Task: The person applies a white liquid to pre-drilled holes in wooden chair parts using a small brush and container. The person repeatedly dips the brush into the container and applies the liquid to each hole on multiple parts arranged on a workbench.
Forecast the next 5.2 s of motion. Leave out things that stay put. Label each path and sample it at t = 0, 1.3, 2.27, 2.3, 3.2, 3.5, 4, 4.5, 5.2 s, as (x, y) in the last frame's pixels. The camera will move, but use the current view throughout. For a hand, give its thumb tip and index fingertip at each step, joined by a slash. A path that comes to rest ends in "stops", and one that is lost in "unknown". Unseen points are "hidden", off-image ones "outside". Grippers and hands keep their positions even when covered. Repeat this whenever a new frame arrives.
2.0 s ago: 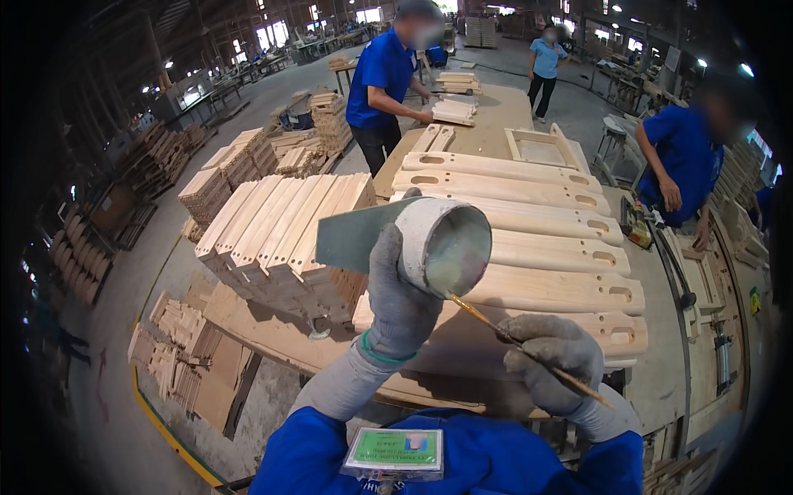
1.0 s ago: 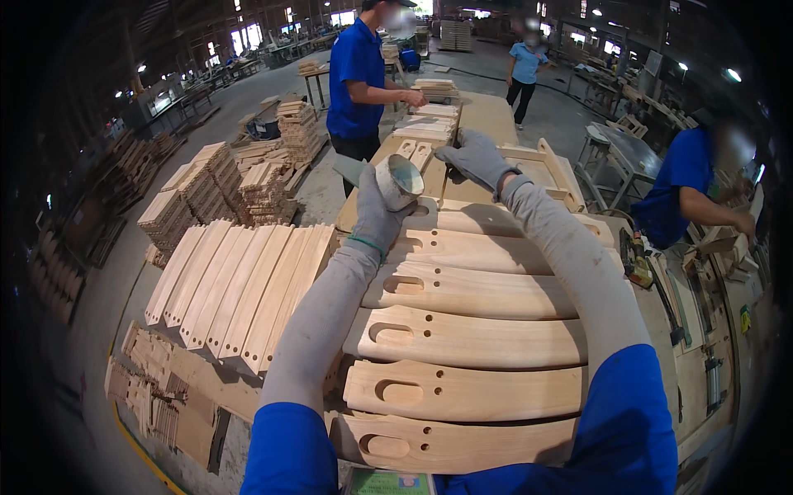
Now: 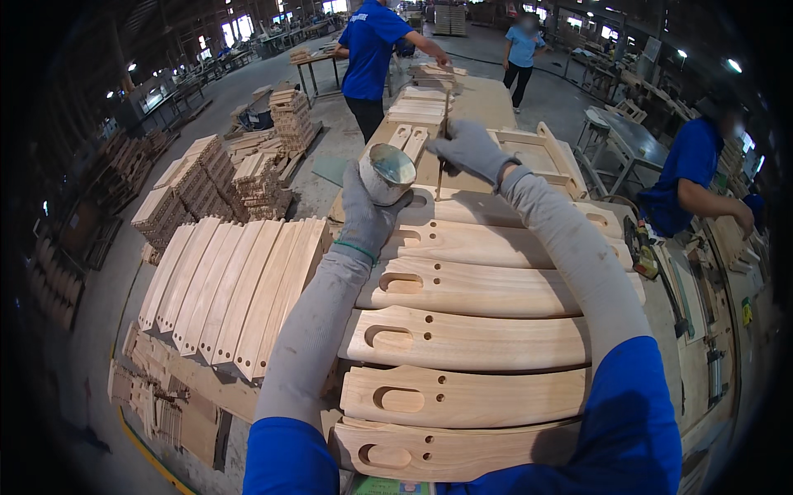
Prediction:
white glue cup with flat green base: (385, 173) (388, 219) (346, 272) (346, 268) (363, 238) (364, 238) (362, 241) (343, 249) (307, 304)
thin wooden glue brush: (442, 146) (519, 175) (522, 414) (519, 409) (444, 179) (442, 167) (438, 172) (472, 169) (482, 440)
left hand: (354, 162)/(377, 155) (348, 202)/(385, 177) (282, 282)/(318, 207) (286, 271)/(323, 205) (362, 234)/(352, 216) (323, 231)/(353, 213) (388, 261)/(356, 226) (343, 251)/(331, 221) (280, 327)/(290, 271)
right hand: (430, 141)/(443, 143) (506, 183)/(497, 167) (492, 425)/(502, 421) (495, 422)/(506, 416) (429, 178)/(440, 181) (428, 166)/(442, 167) (425, 174)/(438, 178) (463, 153)/(464, 156) (462, 449)/(469, 457)

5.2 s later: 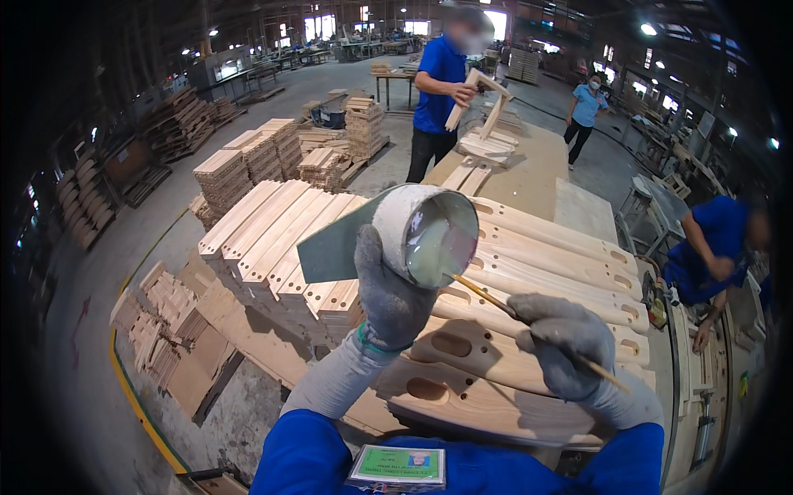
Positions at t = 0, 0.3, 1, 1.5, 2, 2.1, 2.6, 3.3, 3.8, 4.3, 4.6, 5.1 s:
white glue cup with flat green base: (424, 236) (440, 233) (428, 247) (427, 248) (430, 246) (431, 244) (450, 238) (520, 245) (432, 226) (427, 227) (426, 228) (442, 224)
thin wooden glue brush: (537, 330) (538, 294) (512, 221) (513, 208) (520, 218) (539, 211) (551, 357) (613, 259) (628, 217) (625, 212) (623, 211) (627, 226)
left hand: (403, 244)/(414, 214) (447, 248)/(419, 211) (396, 233)/(426, 226) (393, 237)/(425, 227) (403, 235)/(427, 226) (426, 247)/(427, 226) (391, 236)/(433, 203) (490, 219)/(521, 220) (418, 212)/(433, 211) (411, 215)/(430, 215) (408, 215)/(429, 214) (439, 222)/(441, 213)
right hand: (518, 348)/(529, 337) (535, 313)/(538, 293) (503, 220)/(513, 220) (501, 206)/(512, 214) (513, 214)/(518, 222) (531, 208)/(530, 212) (532, 360)/(541, 348) (626, 253)/(619, 248) (625, 208)/(625, 217) (620, 204)/(621, 210) (617, 205)/(618, 211) (625, 216)/(627, 219)

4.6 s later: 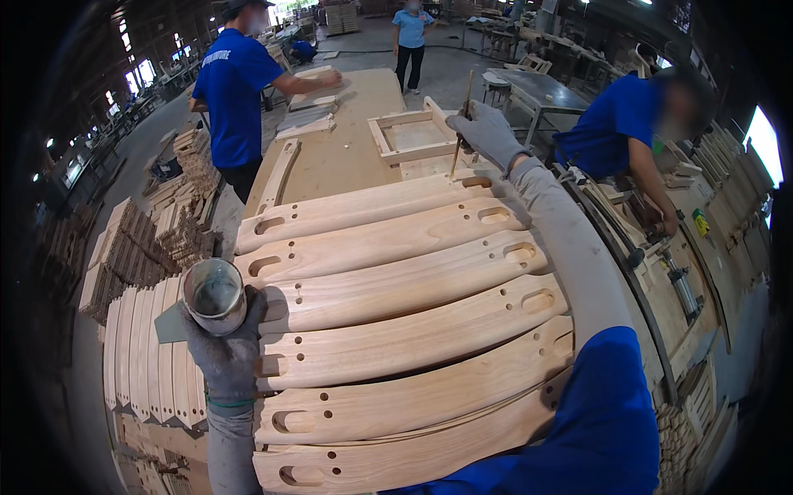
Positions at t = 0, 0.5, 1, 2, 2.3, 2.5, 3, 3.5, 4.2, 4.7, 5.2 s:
white glue cup with flat green base: (214, 297) (214, 295) (249, 344) (251, 309) (229, 308) (226, 314) (227, 315) (228, 317) (297, 323) (268, 395) (316, 407)
thin wooden glue brush: (461, 124) (473, 139) (402, 356) (438, 191) (488, 152) (487, 156) (475, 151) (481, 158) (540, 175) outside (449, 472)
left hand: (188, 299)/(211, 279) (202, 302)/(212, 277) (187, 364)/(229, 316) (233, 340)/(252, 296) (245, 345)/(222, 289) (260, 360)/(223, 304) (260, 361)/(217, 306) (258, 367)/(217, 307) (241, 326)/(290, 291) (220, 430)/(250, 371) (293, 448)/(291, 388)
right hand: (447, 122)/(455, 126) (464, 129)/(471, 131) (357, 369)/(352, 341) (463, 160)/(448, 169) (475, 139)/(484, 147) (475, 148)/(482, 155) (465, 148)/(474, 152) (472, 157)/(481, 161) (548, 155)/(532, 165) outside (469, 481)/(471, 468)

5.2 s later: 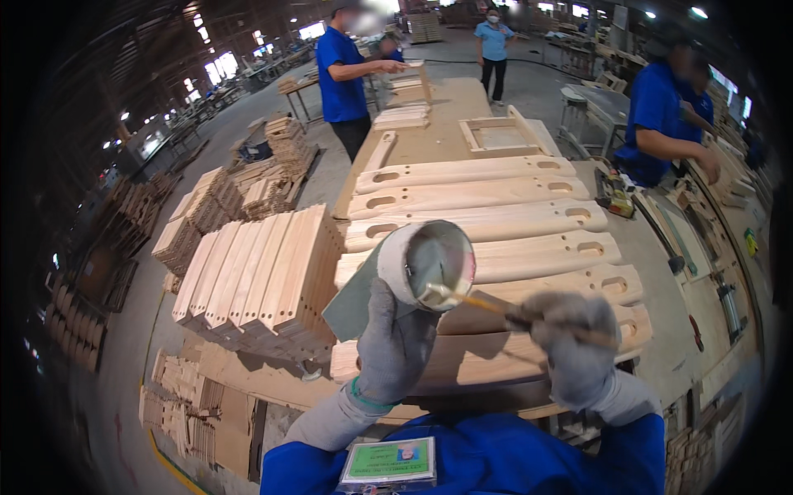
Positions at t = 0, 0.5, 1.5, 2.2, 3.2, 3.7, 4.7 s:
white glue cup with flat green base: (425, 265) (409, 263) (388, 265) (414, 265) (413, 277) (406, 293) (420, 281)
thin wooden glue brush: (520, 316) (588, 161) (572, 159) (569, 161) (584, 167) (518, 364) (599, 194)
left hand: (398, 295)/(406, 255) (423, 296)/(406, 256) (409, 295)/(378, 258) (436, 313)/(402, 261) (419, 325)/(391, 270) (363, 326)/(384, 289) (425, 317)/(415, 274)
right hand: (535, 327)/(537, 314) (577, 153)/(581, 160) (559, 157)/(566, 162) (561, 155)/(565, 158) (584, 162)/(585, 159) (500, 376)/(499, 368) (593, 182)/(598, 185)

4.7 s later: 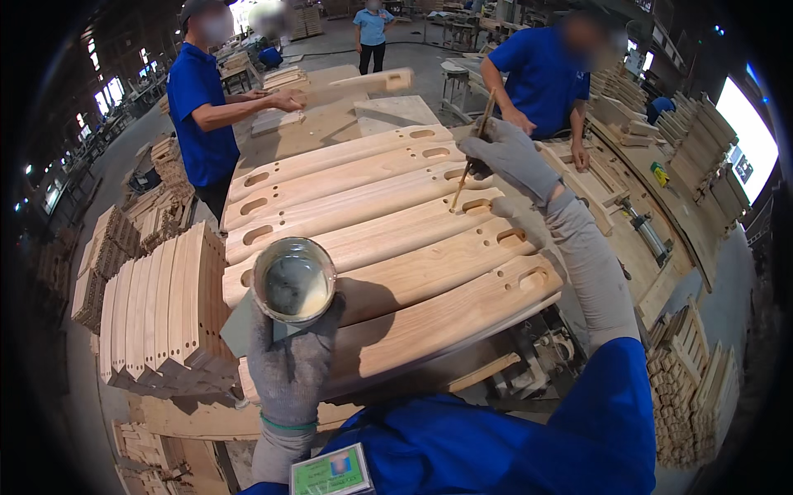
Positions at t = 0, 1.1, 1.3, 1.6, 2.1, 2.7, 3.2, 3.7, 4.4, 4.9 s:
white glue cup with flat green base: (294, 281) (288, 281) (295, 285) (331, 287) (245, 301) (222, 299) (213, 284) stops
thin wooden glue brush: (473, 151) (467, 157) (466, 160) (494, 168) (375, 386) (330, 287) (275, 197) (269, 211) (267, 210) (284, 196)
left hand: (308, 317)/(288, 275) (307, 328)/(266, 279) (309, 335)/(269, 291) (342, 337)/(317, 288) (215, 353)/(232, 304) (239, 333)/(213, 301) (237, 306)/(212, 281) (232, 308)/(215, 285) (215, 309)/(216, 281) (233, 320)/(208, 287)
right hand: (464, 139)/(472, 142) (454, 153)/(464, 159) (458, 150)/(464, 151) (475, 158)/(468, 168) (382, 384)/(367, 395) (314, 292)/(319, 274) (258, 203)/(279, 203) (255, 219)/(276, 210) (255, 227)/(267, 216) (268, 192)/(282, 195)

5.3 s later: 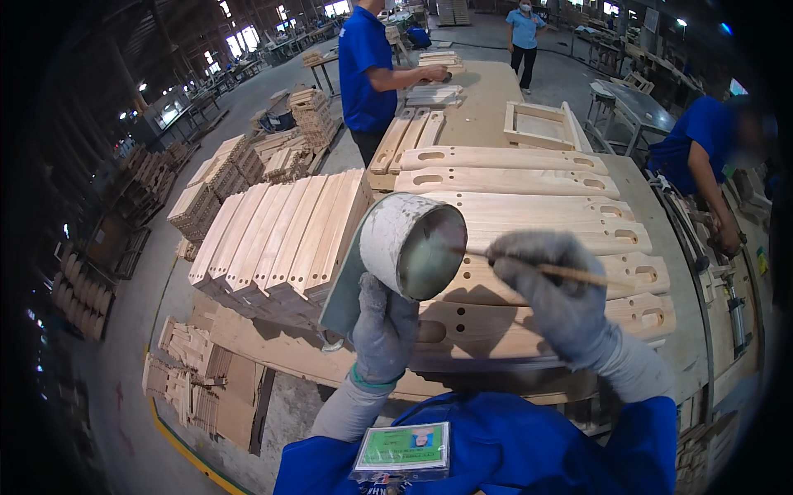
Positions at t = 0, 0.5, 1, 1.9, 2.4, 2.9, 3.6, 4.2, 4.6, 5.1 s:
white glue cup with flat green base: (411, 246) (418, 257) (393, 242) (390, 241) (388, 244) (419, 249) (413, 226) (413, 236) (385, 237) (383, 237)
thin wooden glue brush: (539, 267) (524, 363) (526, 182) (476, 209) (481, 214) (529, 226) (517, 348) (508, 357) (506, 239) (463, 259)
left hand: (369, 278)/(393, 245) (399, 299)/(390, 263) (404, 283)/(387, 245) (406, 293)/(377, 249) (399, 297)/(373, 254) (376, 270)/(397, 247) (399, 279)/(380, 239) (405, 289)/(383, 255) (396, 290)/(371, 252) (394, 291)/(365, 250)
right hand: (511, 273)/(509, 253) (499, 374)/(505, 369) (514, 174)/(508, 181) (470, 221)/(462, 212) (468, 238)/(470, 231) (534, 225)/(531, 213) (511, 340)/(509, 341) (487, 369)/(500, 355) (493, 248)/(491, 254) (459, 298)/(451, 281)

